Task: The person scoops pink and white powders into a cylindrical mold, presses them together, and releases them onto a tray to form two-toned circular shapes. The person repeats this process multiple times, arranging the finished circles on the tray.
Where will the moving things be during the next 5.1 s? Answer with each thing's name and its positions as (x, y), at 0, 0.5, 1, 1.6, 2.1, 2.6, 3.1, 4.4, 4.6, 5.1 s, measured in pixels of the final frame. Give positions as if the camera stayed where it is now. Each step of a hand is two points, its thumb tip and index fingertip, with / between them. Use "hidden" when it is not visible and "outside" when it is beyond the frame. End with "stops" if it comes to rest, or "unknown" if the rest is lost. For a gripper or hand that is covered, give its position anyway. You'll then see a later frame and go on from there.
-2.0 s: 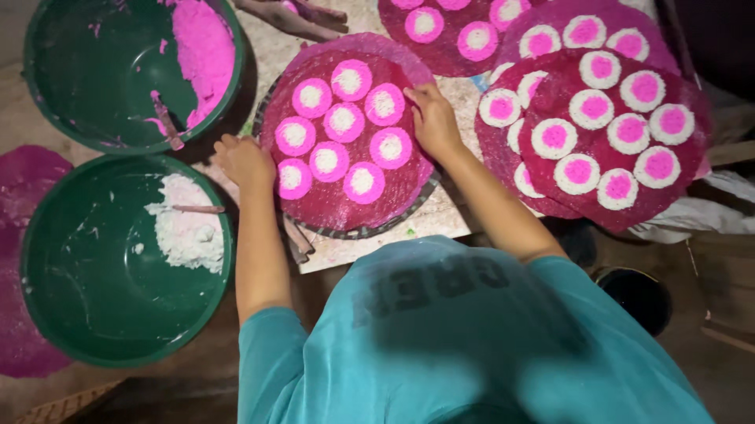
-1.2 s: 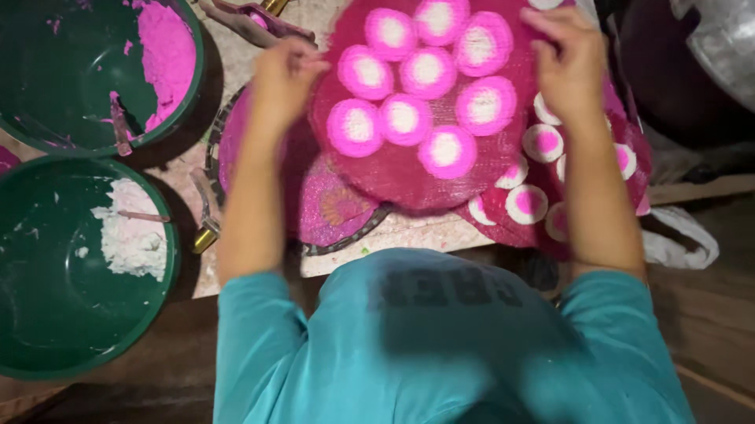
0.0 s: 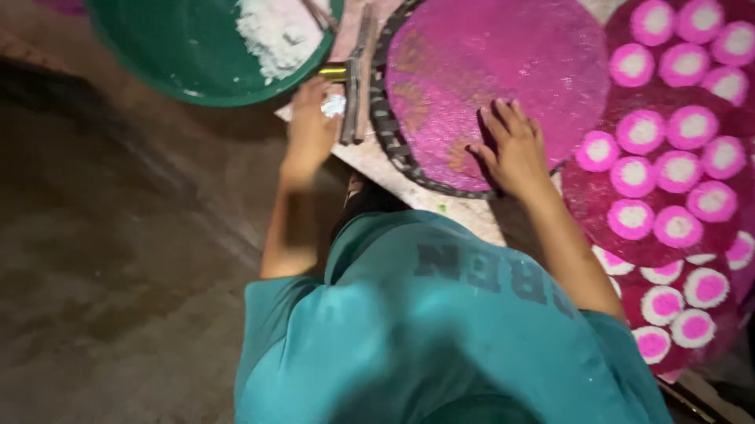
wooden dough press with brass cylinder, pink-stained: outside outside outside outside (585, 1) (585, 8) (442, 48) (416, 34) (455, 28) (573, 31)
thin white ring mold: hidden hidden hidden hidden hidden (409, 80) hidden (407, 56) stops
left hand: (338, 117)/(329, 86) (367, 123)/(346, 103) (348, 119)/(329, 79) (315, 107)/(325, 96) (372, 128)/(371, 120) (393, 107)/(396, 107) outside outside/(368, 10) outside (420, 101)/(395, 55)
right hand: (473, 146)/(485, 111) (437, 139)/(443, 109) outside outside (536, 65)/(559, 47) (543, 88)/(564, 69) (501, 66)/(487, 109) (447, 46)/(464, 72) (492, 40)/(514, 70) (603, 65)/(562, 96)

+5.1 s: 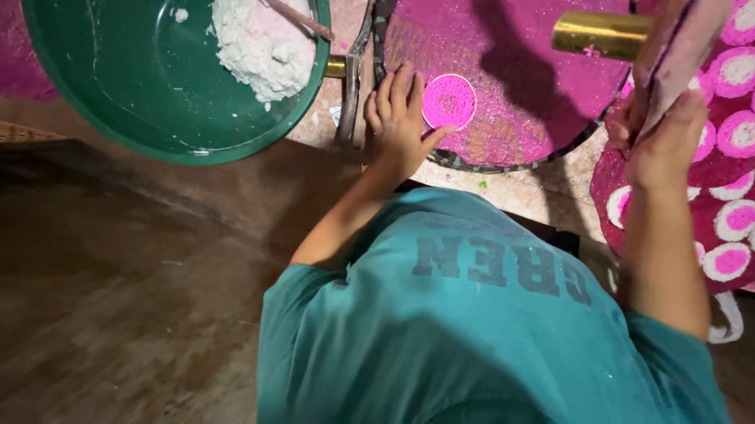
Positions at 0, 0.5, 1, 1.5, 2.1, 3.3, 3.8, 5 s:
wooden dough press with brass cylinder, pink-stained: (667, 57) (678, 75) (694, 78) (458, 243) (176, 82) outside outside outside
thin white ring mold: (448, 102) (449, 105) (454, 74) (400, 35) stops
left hand: (454, 128)/(421, 76) (457, 148)/(432, 93) (466, 114)/(427, 25) (450, 243)/(506, 214) (98, 97)/(137, 87) outside outside outside
right hand: (701, 99)/(632, 119) (703, 132)/(636, 139) (705, 142)/(634, 142) (524, 207)/(542, 161) (371, 47)/(384, 12) outside outside outside

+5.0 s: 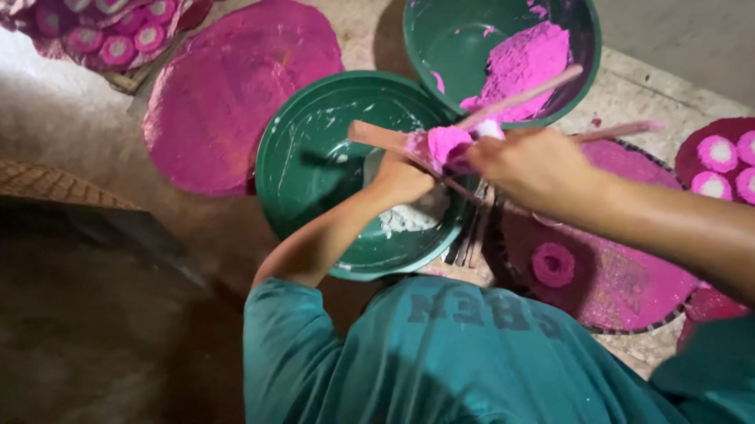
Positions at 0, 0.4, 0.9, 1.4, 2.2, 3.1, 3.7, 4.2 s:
wooden dough press with brass cylinder, pink-stained: (439, 141) (432, 133) (427, 144) (423, 136) (414, 146) (413, 143) (382, 100) (366, 50)
pink-stained wooden spatula: (584, 137) (561, 146) (547, 161) (608, 131) (602, 170) (572, 156) (474, 134) (497, 114)
left hand: (444, 160)/(449, 137) (444, 147)/(450, 106) (435, 152)/(442, 122) (434, 159)/(433, 128) (426, 155)/(420, 119) (424, 145)/(423, 112) (405, 85)/(393, 51) (389, 63)/(378, 48)
right hand: (494, 168)/(492, 161) (469, 150)/(464, 141) (465, 166)/(466, 158) (520, 152)/(507, 141) (506, 178)/(498, 165) (487, 167)/(477, 153) (483, 160)/(472, 130) (512, 132)/(504, 114)

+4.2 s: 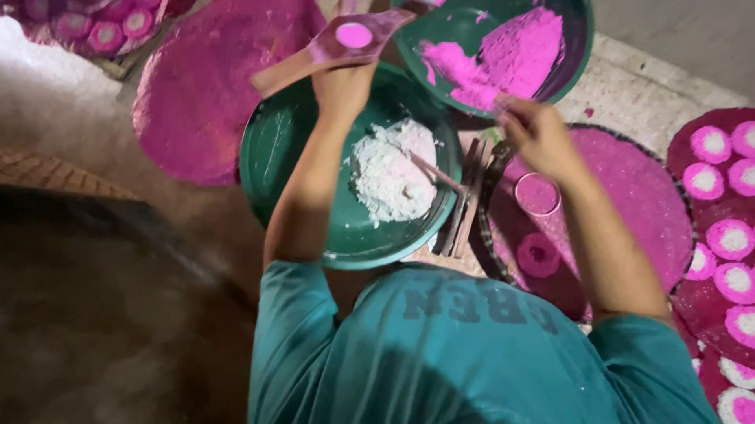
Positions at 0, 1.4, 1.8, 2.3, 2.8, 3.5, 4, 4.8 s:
wooden dough press with brass cylinder, pink-stained: (352, 38) (613, 234) outside outside outside outside (658, 257) (655, 218)
thin white ring mold: (537, 193) (537, 193) (537, 193) (537, 193) (588, 228) (589, 233) (615, 221) (615, 221)
round woven tray with pink liner: (590, 224) (590, 224) (608, 198) (642, 213) (649, 209) stops
left hand: (376, 51)/(365, 36) (550, 239)/(576, 215) (517, 158)/(529, 137) (532, 228)/(538, 194) (611, 241)/(605, 193) (580, 229)/(584, 205) (579, 163)/(642, 161) unknown
right hand: (504, 122)/(496, 104) (652, 330)/(605, 269) (754, 340)/(736, 296) outside/(738, 286) outside/(743, 312) (749, 355)/(738, 314) outside/(666, 321) (717, 241)/(687, 267)

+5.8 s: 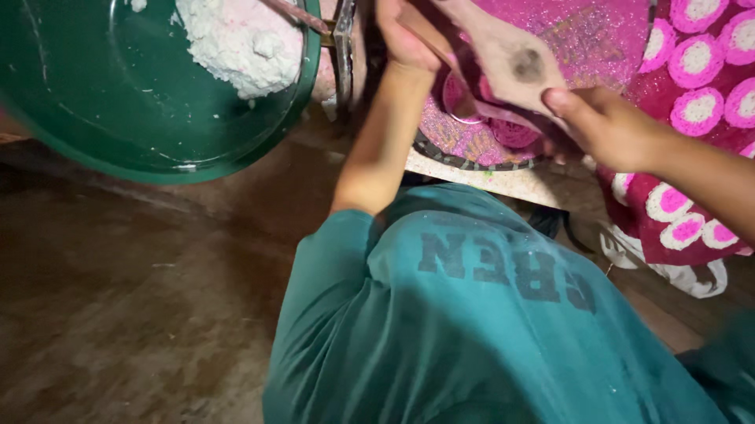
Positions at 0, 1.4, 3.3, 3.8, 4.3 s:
wooden dough press with brass cylinder, pink-stained: (510, 68) (692, 125) (486, 50) (462, 50) (495, 22)
round woven tray with pink liner: (517, 57) (512, 73) (499, 80) stops
right hand: (558, 95)/(556, 135) (754, 204)/(633, 150) (525, 64)/(552, 100) (501, 68)/(520, 105) (531, 45)/(530, 49)

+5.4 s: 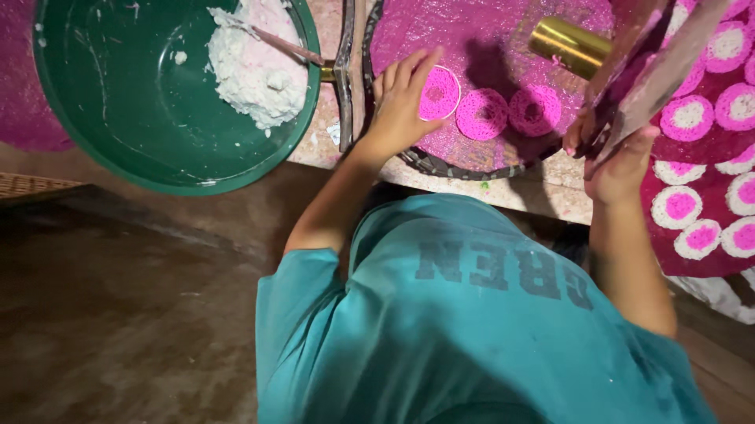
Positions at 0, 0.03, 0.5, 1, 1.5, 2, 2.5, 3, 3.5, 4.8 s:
wooden dough press with brass cylinder, pink-stained: (637, 73) (637, 73) (646, 77) (623, 62) (402, 271) (259, 111) outside outside outside outside
thin white ring mold: (434, 93) (434, 93) (436, 96) (414, 6) (411, 43) stops
left hand: (442, 124)/(436, 53) (443, 125)/(435, 52) (441, 127)/(432, 58) (507, 74)/outside (389, 252)/(402, 233) (223, 161)/(251, 158) outside (185, 3)/outside (219, 22)/(229, 23) (237, 15)/outside
right hand: (659, 137)/(596, 110) (661, 138)/(597, 111) (661, 145)/(595, 127) (603, 149)/(589, 128) (475, 290)/(470, 238) (418, 25)/(413, 13) outside outside outside outside

